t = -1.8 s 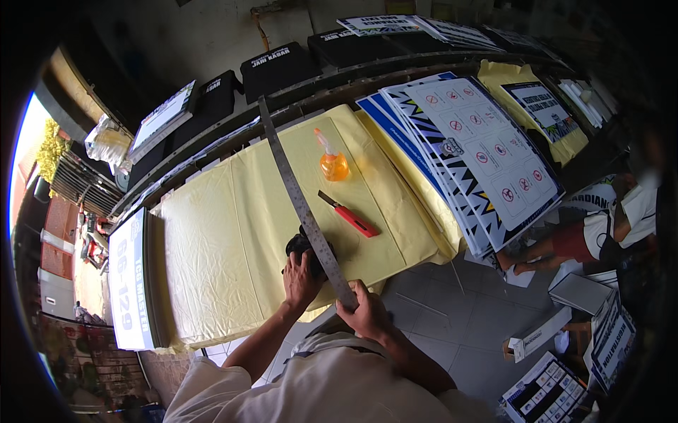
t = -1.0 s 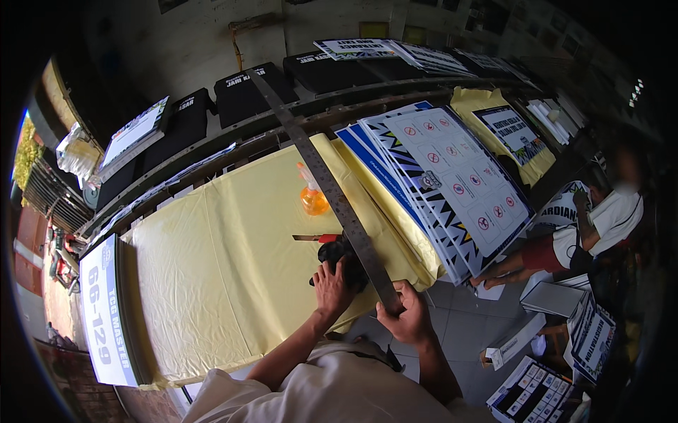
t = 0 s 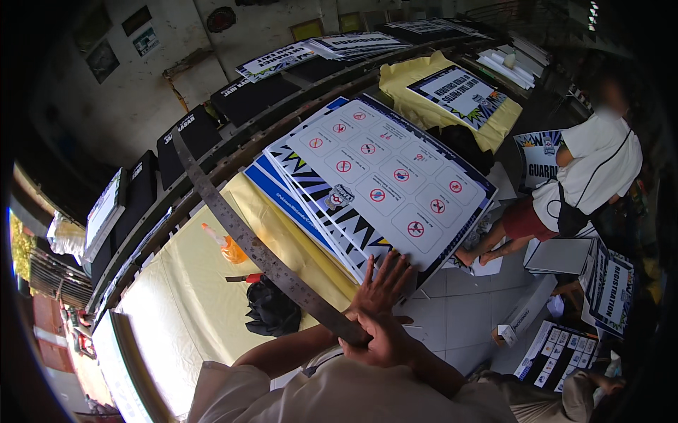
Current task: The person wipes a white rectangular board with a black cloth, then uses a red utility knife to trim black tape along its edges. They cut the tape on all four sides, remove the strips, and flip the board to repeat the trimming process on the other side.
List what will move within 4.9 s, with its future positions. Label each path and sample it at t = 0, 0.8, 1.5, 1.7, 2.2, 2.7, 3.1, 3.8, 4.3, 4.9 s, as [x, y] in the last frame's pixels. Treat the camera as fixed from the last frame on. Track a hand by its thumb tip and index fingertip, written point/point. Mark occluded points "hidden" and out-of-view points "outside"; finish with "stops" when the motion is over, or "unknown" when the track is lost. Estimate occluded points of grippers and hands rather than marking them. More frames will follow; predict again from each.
long metal ruler: [244, 237] [242, 277] [236, 293] [221, 291] [134, 289] [101, 412] hidden [107, 279] [209, 196] [273, 209]
white board with black edges and printed front: [381, 180] [386, 185] [399, 153] [409, 116] [292, 33] hidden hidden hidden hidden hidden
left hand: [407, 319]/[409, 265] [394, 299]/[407, 272] [390, 229]/[410, 221] [373, 144]/[378, 134] outside unknown
right hand: [340, 344]/[345, 326] [342, 359]/[336, 331] [359, 384]/[345, 356] [369, 389]/[352, 363] [376, 412]/[356, 386] outside outside [166, 377]/[177, 372] [271, 311]/[283, 306] [326, 290]/[334, 280]

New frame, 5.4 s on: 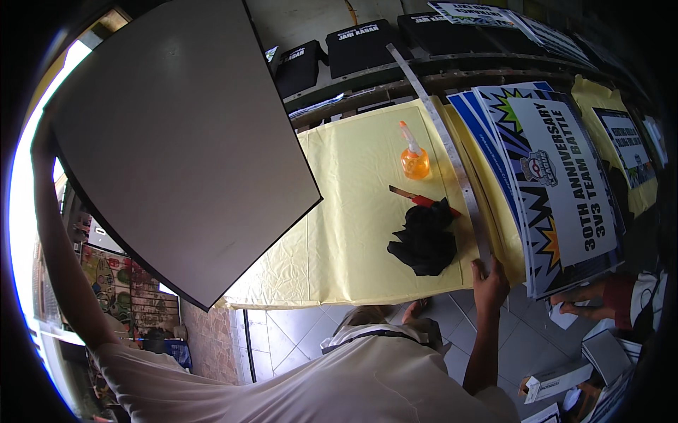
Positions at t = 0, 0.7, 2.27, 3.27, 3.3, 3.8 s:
black cloth: [424, 238] [428, 235] [438, 238] [373, 238] [375, 227] [358, 217]
right hand: [477, 264]/[492, 256] [417, 260]/[446, 228] [445, 232]/[458, 223] [346, 248]/[355, 247] [350, 231]/[358, 231] [343, 232]/[352, 232]

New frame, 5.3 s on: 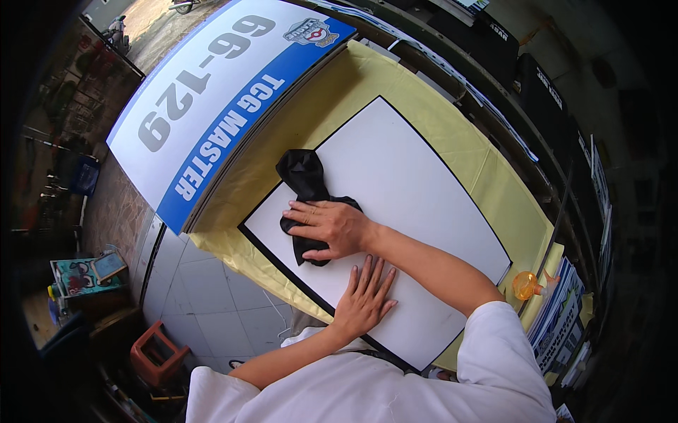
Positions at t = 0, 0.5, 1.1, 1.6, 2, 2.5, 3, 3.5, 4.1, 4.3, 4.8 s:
black cloth: [312, 203] [279, 221] [344, 240] [435, 193] [420, 139] [458, 307] [487, 349] [486, 349] [481, 354] stops
red utility knife: [504, 313] [504, 313] [504, 313] [504, 313] [504, 313] [504, 313] [504, 313] [504, 313] [499, 303] [497, 301] [488, 315]
white board with black edges and printed front: [387, 220] [387, 220] [387, 220] [387, 220] [387, 220] [387, 220] [389, 221] [405, 197] [419, 211] [418, 213] [417, 218]
left hand: [394, 303]/[390, 270] [400, 307]/[388, 271] [389, 298]/[354, 285] [400, 299]/[381, 253] unknown
right hand: [307, 253]/[294, 228] [271, 268]/[259, 238] [335, 280]/[329, 256] [396, 178]/[411, 158] [375, 123]/[393, 106] [418, 315]/[433, 302] [476, 342]/[482, 342] [473, 338]/[480, 341] [491, 312]/[503, 304] [493, 309]/[502, 303] [481, 315]/[484, 310]

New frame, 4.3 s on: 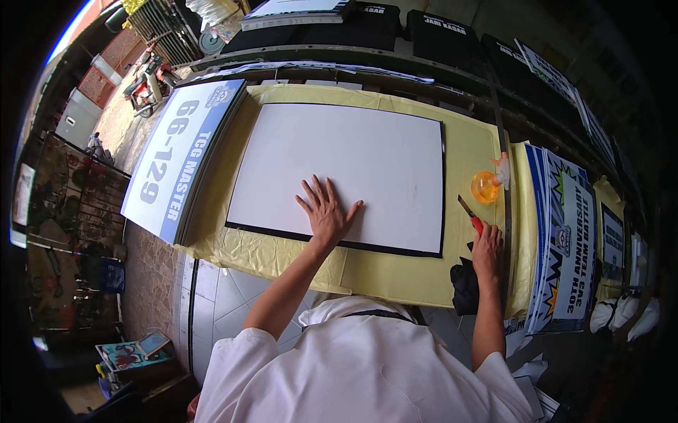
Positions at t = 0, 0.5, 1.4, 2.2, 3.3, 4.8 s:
red utility knife: [474, 220] [441, 224] [404, 228] [410, 297] [409, 289] [385, 288]
right hand: [479, 233]/[484, 222] [438, 230]/[444, 227] [404, 236]/[412, 233] [411, 302]/[431, 283] [405, 292]/[424, 281] [380, 298]/[403, 278]

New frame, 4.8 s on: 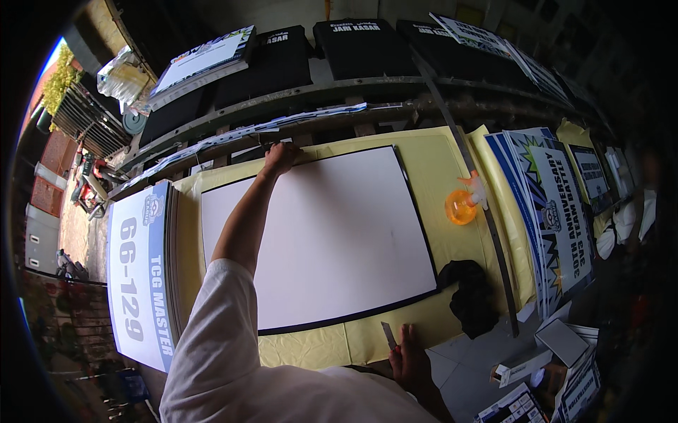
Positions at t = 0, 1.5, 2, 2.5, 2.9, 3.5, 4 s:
red utility knife: [394, 347] [394, 348] [394, 349] [400, 343] [406, 336] [289, 333] [266, 326]
left hand: [299, 150]/[298, 151] [303, 150]/[299, 149] [301, 150]/[298, 149] [313, 261]/[304, 240] [266, 295]/[253, 260] [279, 298]/[269, 263] unknown
right hand: [393, 353]/[408, 328] [394, 356]/[408, 329] [393, 354]/[407, 328] [400, 350]/[408, 323] [404, 344]/[408, 326] [294, 342]/[287, 327] [277, 329]/[251, 326]

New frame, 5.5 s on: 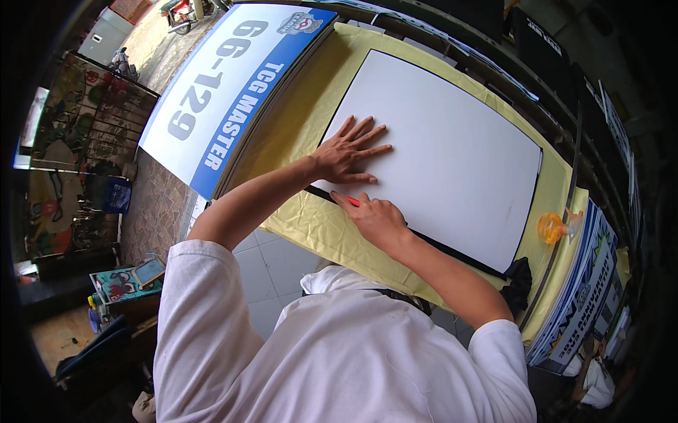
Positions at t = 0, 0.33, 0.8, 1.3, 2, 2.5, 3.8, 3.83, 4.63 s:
red utility knife: [353, 201] [367, 209] [400, 223] [403, 225] [409, 228] [439, 243] [478, 264] [478, 264] [493, 272]
right hand: [363, 213]/[337, 191] [376, 221]/[351, 197] [408, 238]/[384, 214] [411, 237]/[390, 213] [417, 239]/[394, 216] [447, 254]/[425, 232] [482, 274]/[469, 254] [481, 274]/[469, 253] [496, 283]/[483, 262]

